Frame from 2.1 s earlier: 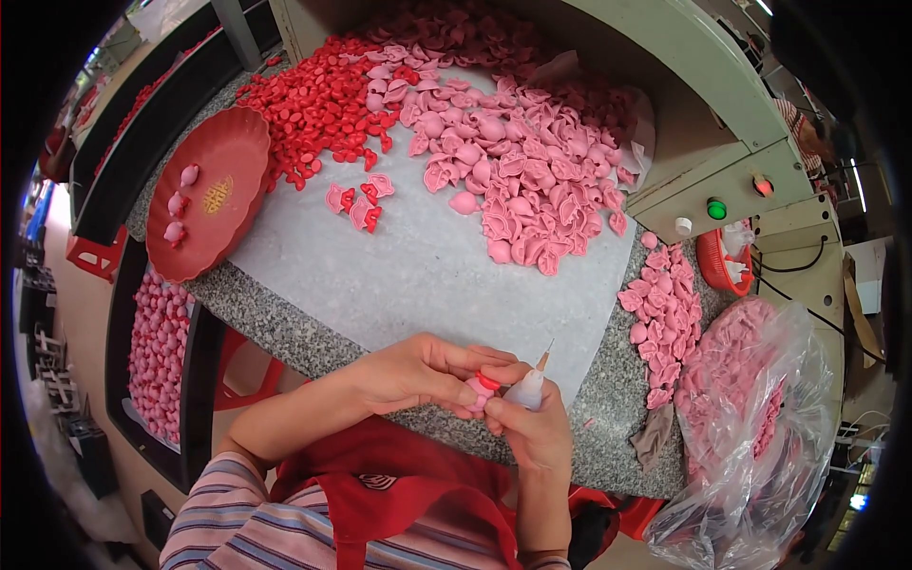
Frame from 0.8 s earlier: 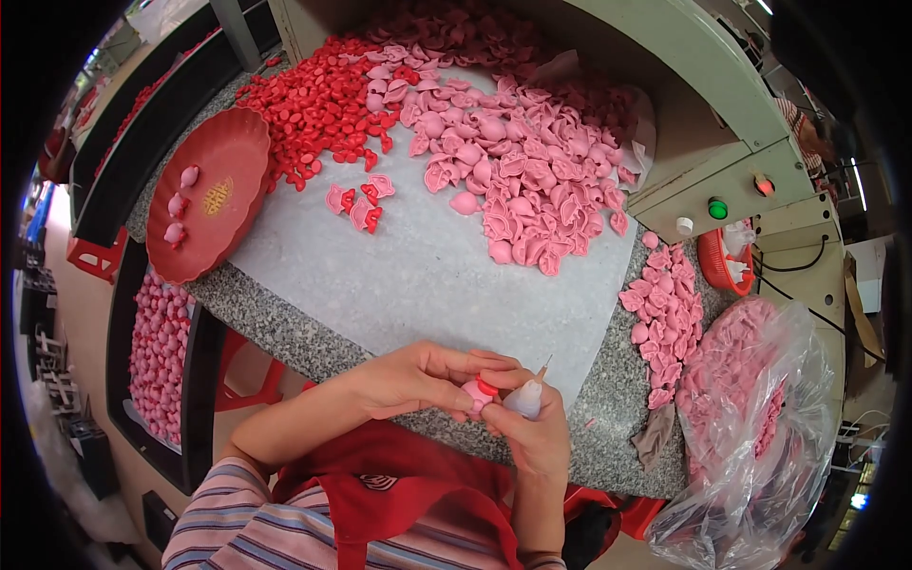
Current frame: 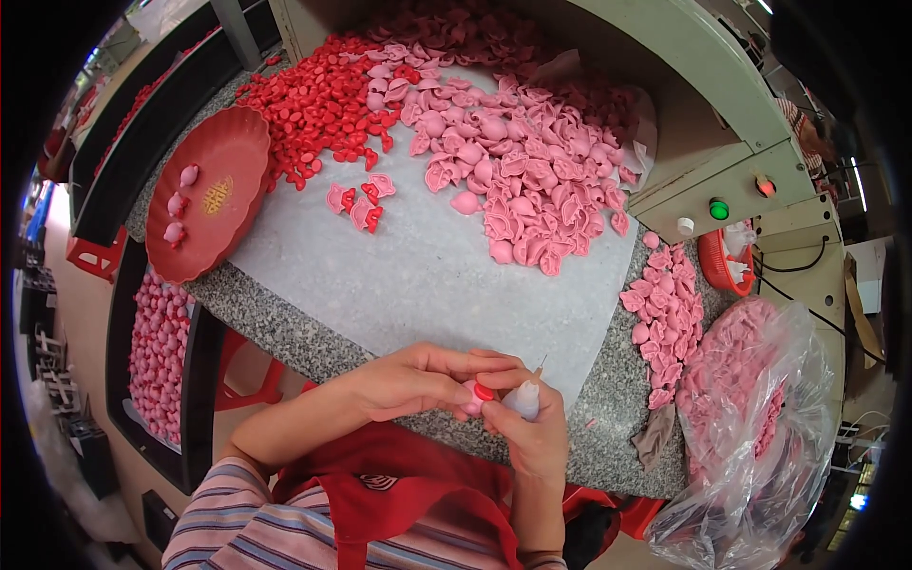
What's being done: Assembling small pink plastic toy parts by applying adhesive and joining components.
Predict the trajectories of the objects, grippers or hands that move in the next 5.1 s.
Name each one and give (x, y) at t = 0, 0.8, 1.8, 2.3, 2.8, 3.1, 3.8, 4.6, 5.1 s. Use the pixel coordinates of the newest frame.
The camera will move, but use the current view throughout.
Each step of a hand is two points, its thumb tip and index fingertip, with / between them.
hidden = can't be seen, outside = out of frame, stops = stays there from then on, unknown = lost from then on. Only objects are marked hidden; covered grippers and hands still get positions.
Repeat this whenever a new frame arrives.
small glue bottle with nozzle: (523, 399) (539, 398) (527, 392) (539, 405) (534, 401) (521, 405) (506, 389) (551, 409) (536, 380)
assembled pink toy with red feet: (476, 398) (496, 386) (504, 381) (493, 367) (488, 356) (468, 361) (378, 285) (190, 215) (190, 215)
pink toy half with red feet: (379, 188) (379, 188) (379, 188) (379, 188) (379, 188) (379, 188) (379, 188) (457, 230) (449, 335)
left hand: (468, 400)/(509, 369) (481, 371)/(499, 356) (496, 409)/(511, 364) (488, 387)/(500, 349) (472, 357)/(494, 347) (465, 376)/(482, 346) (378, 295)/(373, 266) (468, 246)/(462, 219) (465, 366)/(477, 336)
right hand: (483, 407)/(483, 382) (491, 397)/(503, 364) (522, 388)/(524, 374) (492, 385)/(515, 363) (487, 384)/(507, 357) (478, 383)/(490, 359) (463, 379)/(474, 345) (512, 395)/(526, 372) (501, 368)/(505, 351)

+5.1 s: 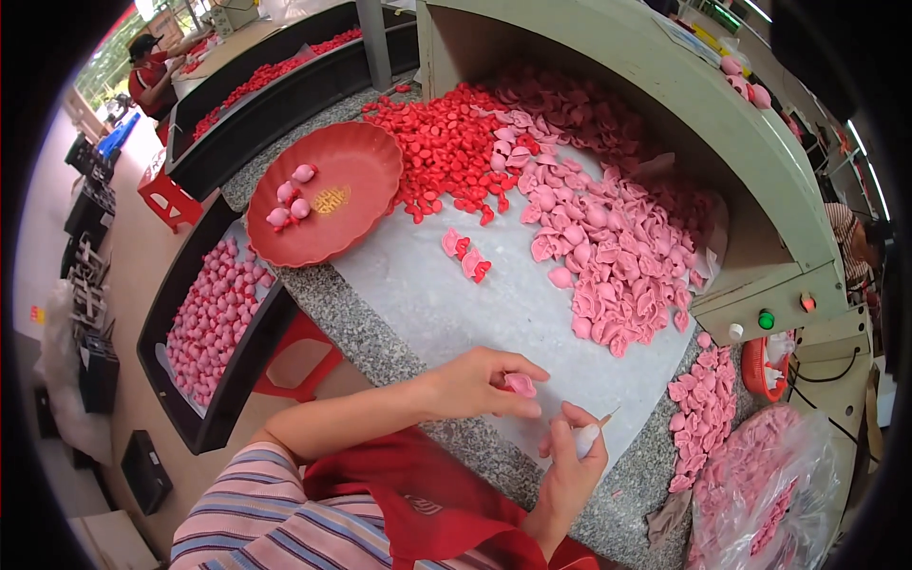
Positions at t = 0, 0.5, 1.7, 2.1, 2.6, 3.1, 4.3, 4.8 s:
small glue bottle with nozzle: (584, 439) (580, 452) (572, 492) (570, 492) (574, 493) (573, 494) (579, 493) (590, 496)
pink toy half with red feet: (519, 385) (542, 411) (563, 411) (566, 414) hidden hidden (562, 421) (558, 420)
left hand: (530, 414)/(543, 391) (531, 395)/(551, 380) (544, 388)/(568, 388) (548, 393)/(571, 391) unknown
right hand: (557, 423)/(563, 409) (551, 433)/(576, 407) (559, 489)/(587, 473) (557, 488)/(582, 468) (563, 483)/(588, 465) (561, 484)/(587, 466) (567, 482)/(593, 466) (576, 483)/(603, 470)

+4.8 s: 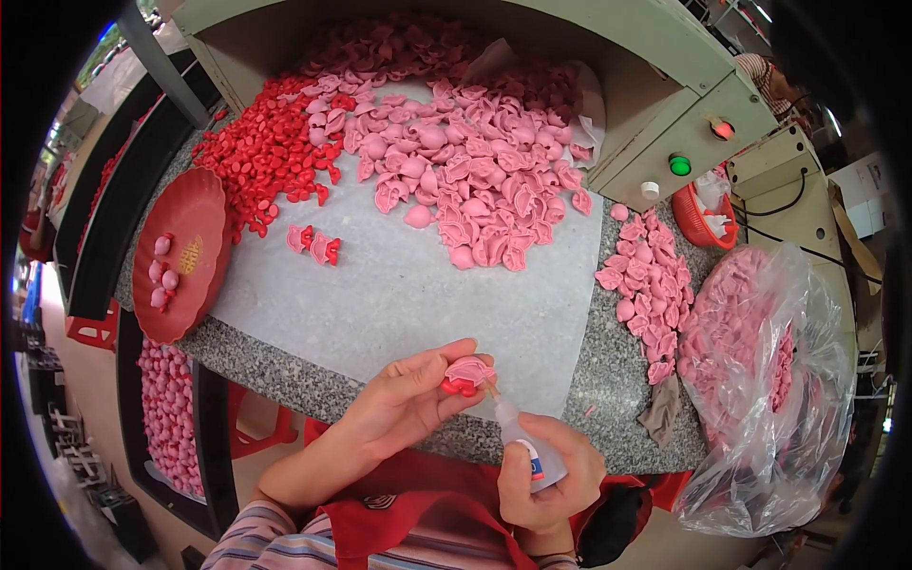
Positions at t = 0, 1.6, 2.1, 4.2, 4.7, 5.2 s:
small glue bottle with nozzle: (532, 450) (532, 446) (516, 449) (501, 455) (544, 406) (660, 393)
pink toy half with red feet: (466, 376) hidden hidden hidden (447, 360) (449, 362)
right hand: (512, 440)/(532, 418) (515, 437)/(536, 413) (499, 441)/(517, 416) (483, 449)/(499, 423) (541, 416)/(550, 387) (648, 378)/(656, 380)

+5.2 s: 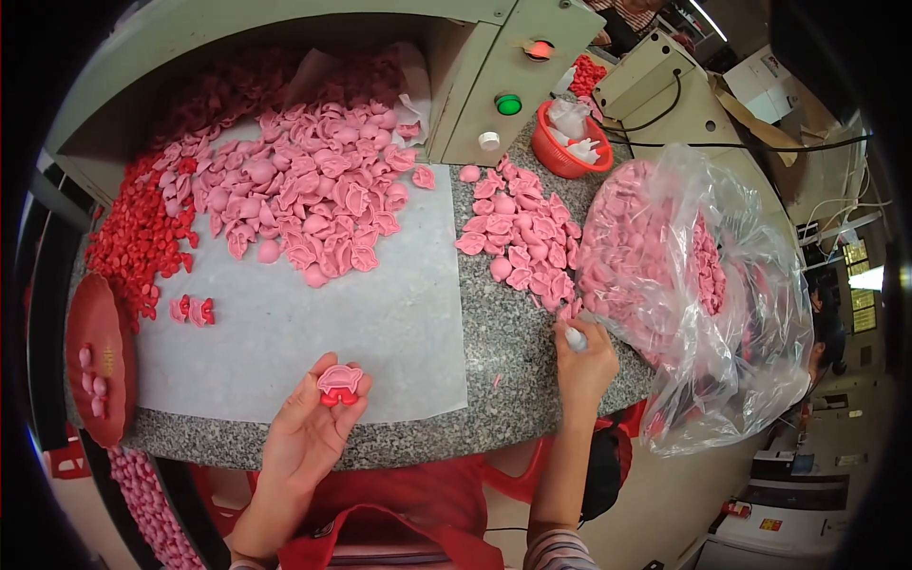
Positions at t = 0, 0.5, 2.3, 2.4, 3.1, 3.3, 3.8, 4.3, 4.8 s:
small glue bottle with nozzle: (576, 339) (494, 373) (428, 430) (429, 430) (425, 456) (422, 469) (426, 459) (436, 422) (417, 409)
pink toy half with red feet: (329, 381) (333, 382) (372, 402) (372, 401) (371, 410) (369, 417) (366, 422) (372, 422) (356, 407)
rounded pink toy shell: (567, 311) (432, 348) (379, 401) (380, 401) (377, 406) (373, 414) (370, 420) (373, 421) (355, 406)
right hand: (557, 328)/(567, 326) (461, 364)/(464, 346) (375, 419)/(390, 395) (377, 419)/(391, 396) (386, 418)/(387, 405) (385, 429)/(386, 416) (378, 431)/(384, 415) (379, 437)/(387, 405) (362, 429)/(368, 397)

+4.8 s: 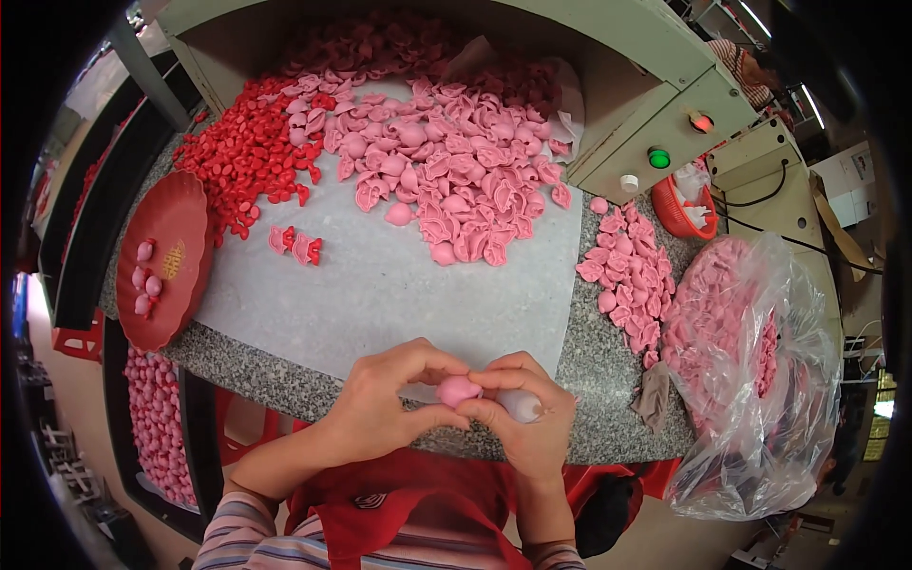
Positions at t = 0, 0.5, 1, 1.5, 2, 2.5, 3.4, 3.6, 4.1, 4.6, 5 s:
small glue bottle with nozzle: (520, 408) (510, 415) (498, 419) (513, 400) (511, 405) (512, 408) (521, 407) (519, 411) (501, 427) (501, 423) (512, 408)
pink toy half with red feet: (457, 390) (457, 381) (450, 383) (453, 400) (456, 411) (462, 413) (464, 389) (455, 388) (452, 395) (450, 397) (452, 387)
rounded pink toy shell: (457, 389) (448, 379) (442, 380) (447, 396) (450, 403) (455, 404) (461, 380) (452, 380) (448, 388) stops
left hand: (454, 422)/(467, 367) (450, 397)/(467, 362) (442, 393)/(456, 370) (433, 387)/(474, 375) (447, 395)/(478, 389) (456, 404)/(481, 394) (457, 383)/(468, 370) (464, 409)/(462, 354) (456, 408)/(475, 377) (460, 410)/(466, 379) (460, 399)/(464, 362)
right hand: (458, 413)/(475, 384) (458, 402)/(480, 380) (453, 406)/(470, 384) (475, 409)/(460, 363) (472, 416)/(459, 384) (471, 419)/(465, 390) (474, 406)/(473, 374) (465, 407)/(477, 372) (449, 425)/(480, 369) (447, 420)/(474, 371) (467, 414)/(479, 361)

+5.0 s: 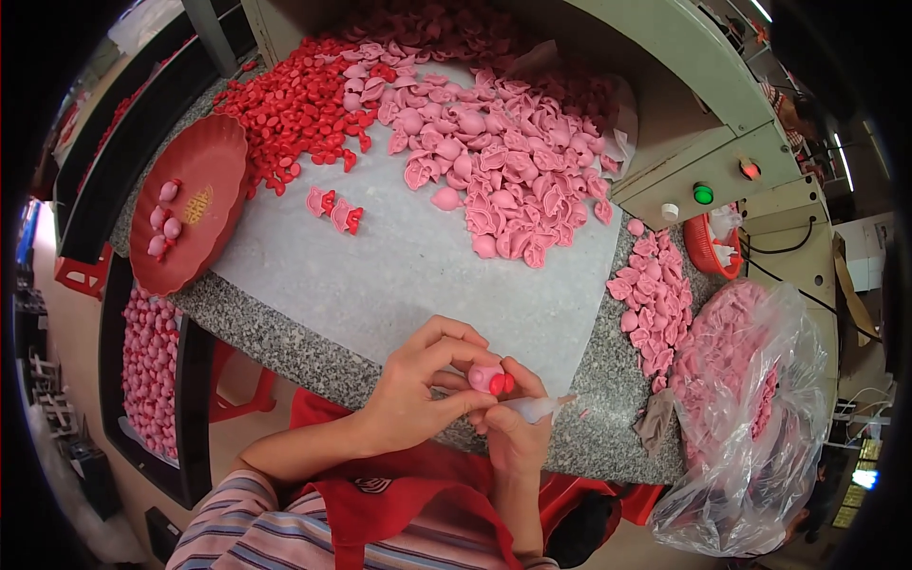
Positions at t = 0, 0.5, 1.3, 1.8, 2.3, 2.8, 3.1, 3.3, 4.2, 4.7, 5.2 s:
small glue bottle with nozzle: (532, 409) (538, 406) (519, 411) (518, 412) (477, 398) (486, 393) (515, 409) (526, 405) (551, 450) (527, 452) (527, 449)
pink toy half with red feet: (490, 379) (496, 387) (480, 383) (467, 377) (434, 372) (145, 171) (173, 178) stops
rounded pink toy shell: (483, 376) (490, 384) (475, 377) (468, 371) (431, 364) (147, 172) (173, 178) stops
pink toy half with red feet: (346, 217) (346, 217) (346, 217) (346, 217) (346, 217) (346, 217) (361, 227) (449, 337) (490, 357) (492, 363) (492, 367)
left hand: (483, 393)/(495, 357) (476, 398)/(496, 371) (463, 385)/(481, 362) (465, 398)/(480, 358) (438, 390)/(445, 352) (338, 229)/(334, 179) (353, 246)/(358, 212) (440, 350)/(457, 305) (460, 326)/(501, 326) (465, 338)/(498, 337) (467, 343)/(498, 339)
right hand: (487, 409)/(506, 359) (491, 403)/(506, 366) (468, 396)/(490, 371) (467, 399)/(506, 349) (420, 404)/(449, 334) (443, 384)/(458, 336) (476, 395)/(487, 358) (490, 388)/(502, 351) (537, 448)/(569, 429) (512, 450)/(532, 429) (513, 437)/(534, 419)

